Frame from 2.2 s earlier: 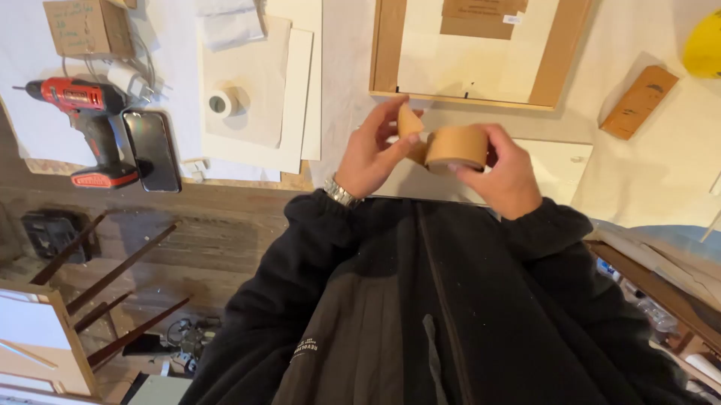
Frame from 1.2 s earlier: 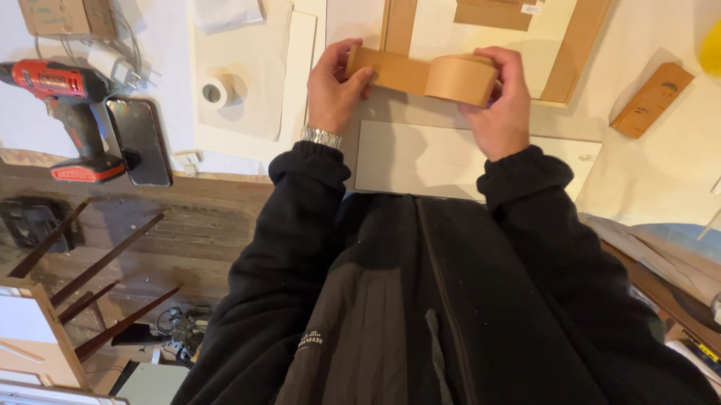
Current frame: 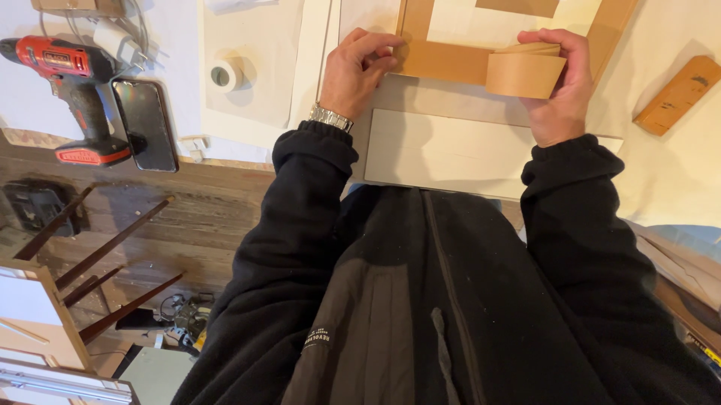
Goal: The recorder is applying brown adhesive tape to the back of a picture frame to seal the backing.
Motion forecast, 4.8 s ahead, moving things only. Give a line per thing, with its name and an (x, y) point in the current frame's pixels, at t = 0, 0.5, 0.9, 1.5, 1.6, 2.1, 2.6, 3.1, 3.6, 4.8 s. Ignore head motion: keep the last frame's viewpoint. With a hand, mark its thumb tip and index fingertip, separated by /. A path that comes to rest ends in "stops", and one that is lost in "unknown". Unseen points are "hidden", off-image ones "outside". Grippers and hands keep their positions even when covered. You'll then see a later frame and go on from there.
roll of brown paper tape: (525, 72) (526, 73) (533, 74) (650, 85) (648, 88) (647, 90) (639, 89) (666, 99) (564, 99) (350, 32)
left hand: (392, 62)/(399, 41) (392, 61)/(400, 43) (397, 65)/(403, 41) (404, 64)/(412, 42) (403, 61)/(411, 41) (406, 62)/(416, 38) (406, 61)/(415, 38) (403, 68)/(412, 47) (503, 183)/(527, 150) (357, 115)/(360, 103)
right hand: (512, 71)/(540, 42) (512, 73)/(540, 45) (524, 83)/(550, 51) (627, 99)/(661, 66) (625, 101)/(655, 68) (628, 106)/(649, 73) (633, 111)/(656, 74) (648, 115)/(698, 66) (577, 88)/(540, 86) (367, 118)/(374, 108)

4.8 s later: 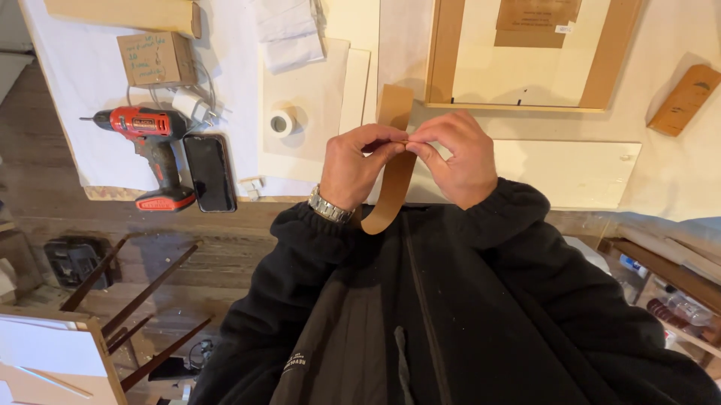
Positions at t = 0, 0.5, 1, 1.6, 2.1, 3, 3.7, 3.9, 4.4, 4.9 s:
strip of brown paper tape: hidden hidden hidden hidden hidden hidden hidden hidden (332, 176) (547, 184)
yellow and black utility knife: hidden hidden outside outside (498, 169) (432, 192) (422, 180) (434, 187) (714, 198) outside
left hand: (400, 146)/(402, 135) (391, 146)/(388, 141) (369, 142)/(372, 132) (363, 153)/(363, 152) (371, 146)/(373, 143) (370, 151)/(373, 149) (390, 173)/(393, 166) (390, 170)/(392, 163) (325, 143)/(326, 116) (526, 170)/(516, 162)

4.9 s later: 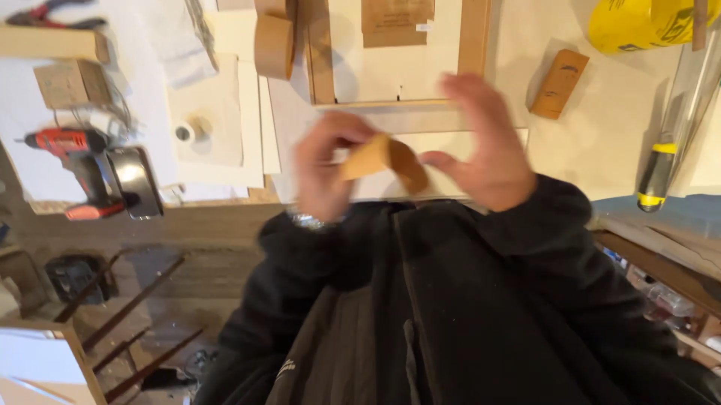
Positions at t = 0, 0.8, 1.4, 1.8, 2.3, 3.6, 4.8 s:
strip of brown paper tape: (390, 155) (387, 169) (385, 167) (378, 165) (399, 151) (411, 174) (403, 227)
left hand: (366, 144)/(354, 136) (331, 174)/(318, 164) (345, 170)/(338, 169) (340, 163)/(340, 161) (356, 154)/(359, 148) (350, 191)/(362, 186) (392, 198)/(396, 198)
right hand: (434, 150)/(454, 89) (443, 164)/(458, 149) (674, 61)/(695, 50) unknown

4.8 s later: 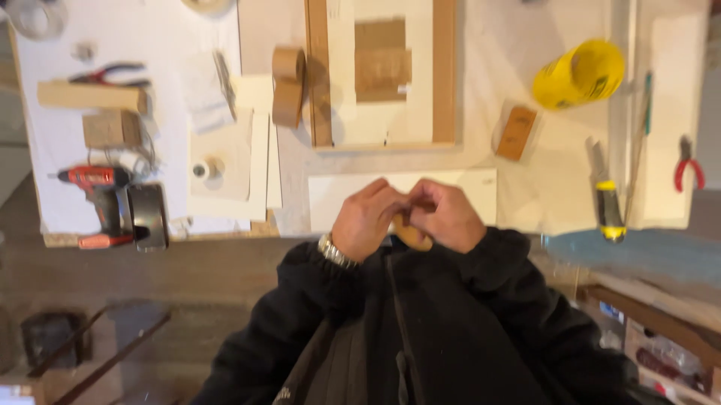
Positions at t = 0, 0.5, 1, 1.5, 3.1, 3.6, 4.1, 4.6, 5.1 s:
strip of brown paper tape: (410, 233) (397, 188) (359, 187) (387, 205) (388, 202) (385, 198) (427, 205) stops
yellow and black utility knife: (606, 197) (606, 197) (606, 197) (606, 197) (606, 197) (606, 197) (606, 197) (657, 240) (343, 171)
black foam brush with wooden handle: hidden hidden hidden hidden hidden hidden hidden outside (630, 219)
left hand: (400, 204)/(404, 204) (354, 164)/(357, 164) (287, 155)/(285, 156) (312, 202)/(314, 199) (334, 200)/(320, 198) (326, 201)/(317, 197) (529, 215)/(539, 210) (655, 227)/(658, 218) (387, 187)/(386, 170)
right hand: (409, 216)/(407, 211) (424, 206)/(426, 208) (436, 214)/(437, 216) (472, 207)/(464, 204) (623, 65)/(613, 71) unknown

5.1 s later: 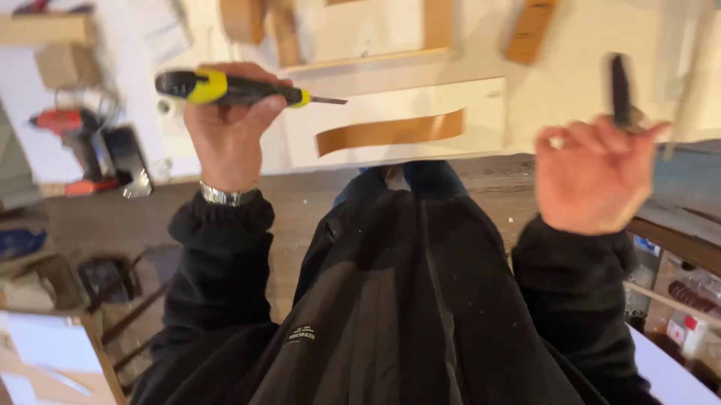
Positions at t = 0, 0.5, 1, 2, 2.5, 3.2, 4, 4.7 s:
strip of brown paper tape: (391, 132) (351, 131) (341, 132) (297, 128) stops
yellow and black utility knife: (239, 90) (259, 154) (258, 151) (263, 154) stops
black foam brush with wooden handle: (622, 99) (348, 97) (348, 102) (353, 130) (469, 121) (381, 125) (370, 115) (469, 123)
left hand: (285, 101)/(272, 77) (277, 160)/(259, 144) (275, 154)/(256, 141) (275, 151)/(254, 142) (277, 148)/(257, 140) stops
right hand: (666, 137)/(633, 154) (390, 93)/(382, 105) (390, 93)/(383, 106) (365, 126)/(374, 120) (489, 121)/(499, 120) (409, 109)/(422, 118) (391, 104)/(405, 112) (496, 120)/(505, 127)

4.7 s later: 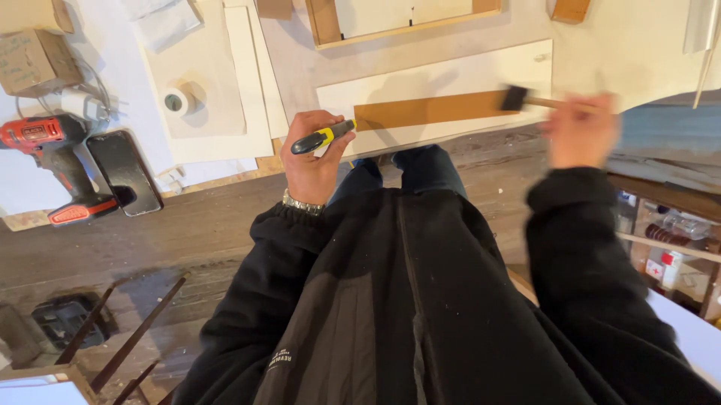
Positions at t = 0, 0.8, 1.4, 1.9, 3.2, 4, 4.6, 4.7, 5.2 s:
yellow and black utility knife: (323, 136) (359, 157) (499, 101) (489, 99) (471, 101) (377, 148) (377, 80) (361, 77) (354, 60)
black foam brush with wooden handle: (530, 100) outside (395, 71) (323, 60) (374, 79) (468, 50) (521, 48) (539, 47) outside
left hand: (351, 133)/(334, 121) (387, 141)/(369, 128) (491, 114)/(499, 91) (481, 109)/(486, 85) (469, 109)/(469, 89) (393, 129)/(372, 120) (378, 107)/(366, 74) (363, 103)/(348, 73) (362, 83)/(344, 49)
right hand: (561, 96)/(572, 103) outside (371, 77)/(382, 67) (323, 79)/(328, 70) (352, 89)/(359, 80) (500, 26)/(510, 25) (569, 34)/(577, 41) (584, 33)/(592, 40) outside

